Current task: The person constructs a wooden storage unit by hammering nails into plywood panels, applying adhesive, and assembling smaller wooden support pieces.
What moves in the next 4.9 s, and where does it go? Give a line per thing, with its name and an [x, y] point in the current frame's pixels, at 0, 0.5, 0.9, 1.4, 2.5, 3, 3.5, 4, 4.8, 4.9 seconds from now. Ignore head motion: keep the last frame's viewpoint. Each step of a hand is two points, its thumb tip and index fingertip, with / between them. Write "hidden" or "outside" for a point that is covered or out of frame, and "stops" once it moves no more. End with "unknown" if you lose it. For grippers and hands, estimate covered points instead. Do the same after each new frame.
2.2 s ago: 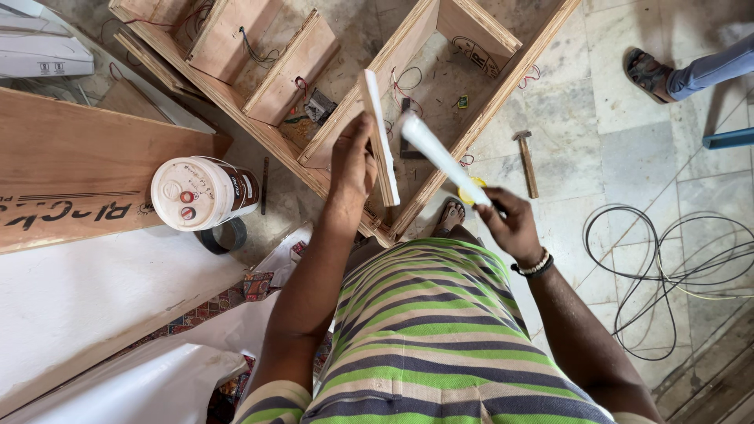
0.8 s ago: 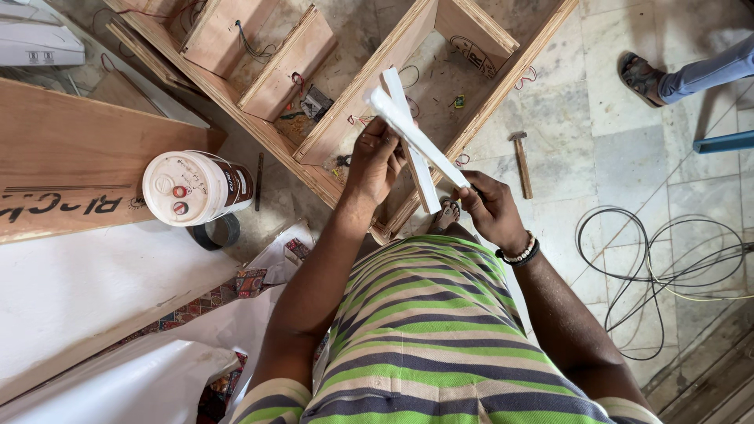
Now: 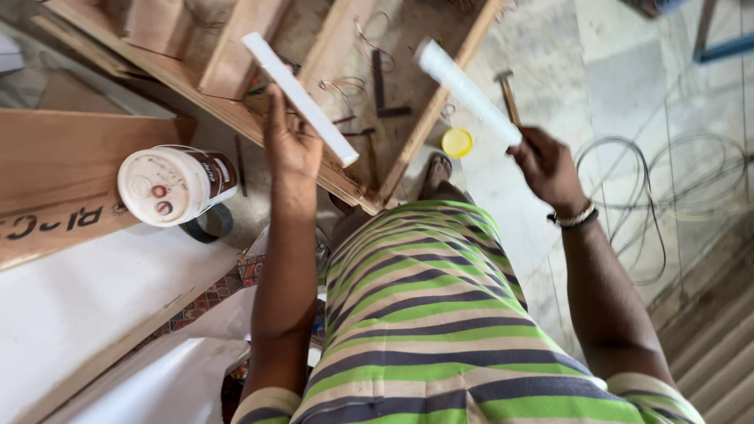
short plywood support strip: [300, 99] [350, 132] [355, 120] [364, 151] [362, 150] [355, 143] [363, 141] [384, 164] [380, 150] [380, 148]
long thin glue spreader strip: [469, 94] [496, 165] [492, 142] [480, 141] [431, 132] stops
wooden-handled hammer: [371, 155] [371, 155] [371, 155] [371, 155] hidden [385, 151] [409, 120] [415, 134] stops
left hand: [268, 93]/[283, 75] [337, 109]/[352, 109] [348, 105]/[361, 108] [365, 144]/[363, 144] [360, 130]/[360, 136] [354, 132]/[356, 135] [366, 139]/[366, 140] [390, 146]/[383, 145] [379, 154]/[372, 154] [378, 153]/[374, 153]
right hand: [516, 147]/[513, 137] [499, 187]/[502, 191] [508, 169]/[507, 173] [490, 159]/[494, 148] [394, 124]/[398, 115] [381, 134]/[387, 133] [399, 102]/[400, 110] [404, 124]/[406, 130] [405, 119]/[408, 124] [404, 117]/[408, 121]

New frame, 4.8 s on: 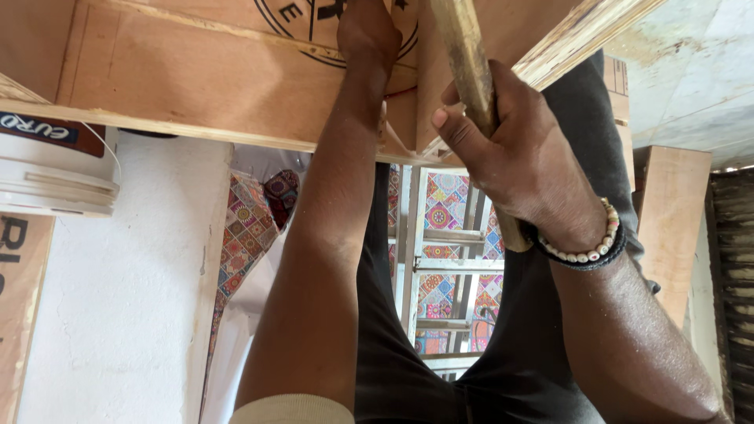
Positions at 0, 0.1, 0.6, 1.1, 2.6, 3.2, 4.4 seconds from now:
short plywood support strip: [389, 33] [387, 27] outside [375, 6] outside [371, 0] outside
wooden-handled hammer: [474, 77] [472, 75] [456, 77] [384, 53] [397, 21] [394, 24] [384, 40]
left hand: [389, 28]/[373, 28] [386, 26]/[377, 25] [393, 46]/[371, 21] [388, 39]/[376, 35] [384, 37]/[370, 28] [387, 37]/[371, 27] [380, 28]/[381, 25]
right hand: [440, 112]/[454, 107] [436, 109]/[453, 101] [435, 118]/[446, 100] [391, 91]/[395, 72] [397, 53]/[415, 2] [391, 50]/outside [389, 78]/[390, 68]

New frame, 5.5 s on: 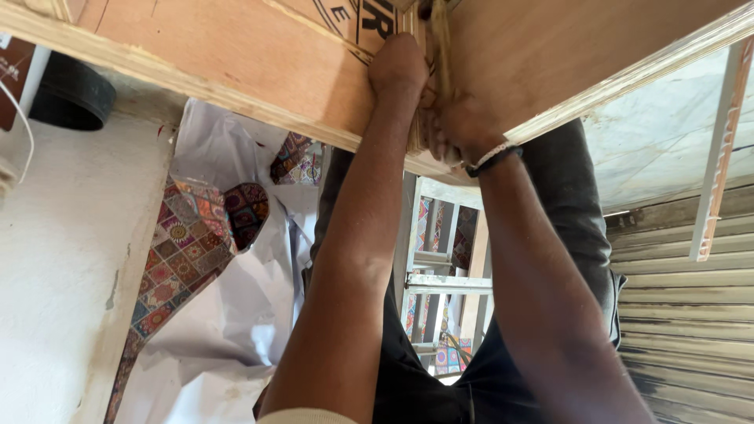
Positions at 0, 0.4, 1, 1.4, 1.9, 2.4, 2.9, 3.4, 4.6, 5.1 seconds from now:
short plywood support strip: [408, 24] [410, 12] [413, 22] [411, 31] [416, 64] [414, 68] [410, 51] [410, 55] [394, 161] [394, 161]
wooden-handled hammer: [443, 61] [450, 51] [542, 17] [510, 43] [532, 82] [504, 73] [506, 57] [497, 41] [551, 129] outside
left hand: [417, 49]/[410, 50] [420, 48]/[412, 51] [412, 51]/[406, 51] [414, 58]/[411, 58] [420, 77]/[413, 67] [409, 93]/[406, 87] [414, 95]/[415, 86] [433, 94]/[435, 93] [425, 54]/[400, 38] [426, 91]/[402, 88]
right hand: [458, 77]/[448, 94] [465, 56]/[451, 75] [522, 20]/[501, 48] [481, 50]/[470, 72] [515, 126]/[503, 119] [499, 96]/[484, 95] [502, 95]/[488, 92] [494, 87]/[482, 86] [622, 131]/[623, 112] outside

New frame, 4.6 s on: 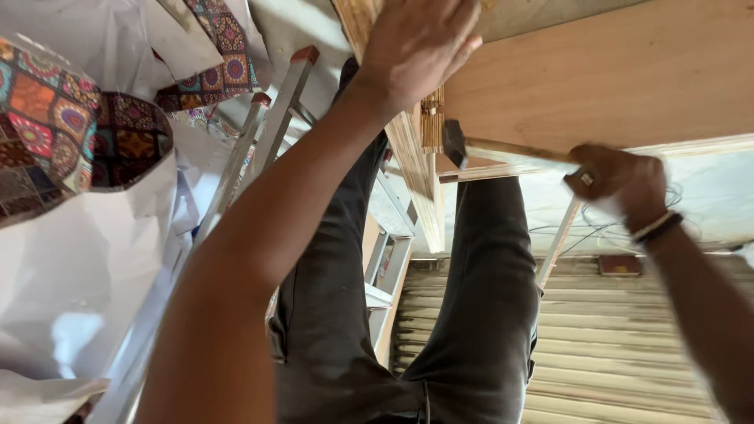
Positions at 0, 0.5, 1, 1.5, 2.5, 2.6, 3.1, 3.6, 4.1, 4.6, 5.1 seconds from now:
short plywood support strip: [432, 106] [432, 106] [432, 106] [432, 106] [432, 106] [432, 106] outside outside outside stops
wooden-handled hammer: [516, 154] outside outside outside hidden hidden [648, 94] [670, 85] [636, 87] [611, 92] [656, 88]
left hand: [481, 36]/[463, 5] [472, 74]/[449, 59] [495, 71]/[484, 35] outside outside [592, 25]/[592, 25] [517, 15]/[515, 12] [518, 20]/[515, 17] [510, 16]/[509, 12] [517, 19]/[509, 9] [511, 17]/[509, 17]
right hand: [572, 173]/[576, 159] outside outside outside outside outside [618, 152]/[608, 133] [623, 143]/[624, 133] [593, 141]/[590, 137] [586, 151]/[580, 139] [615, 138]/[615, 126]

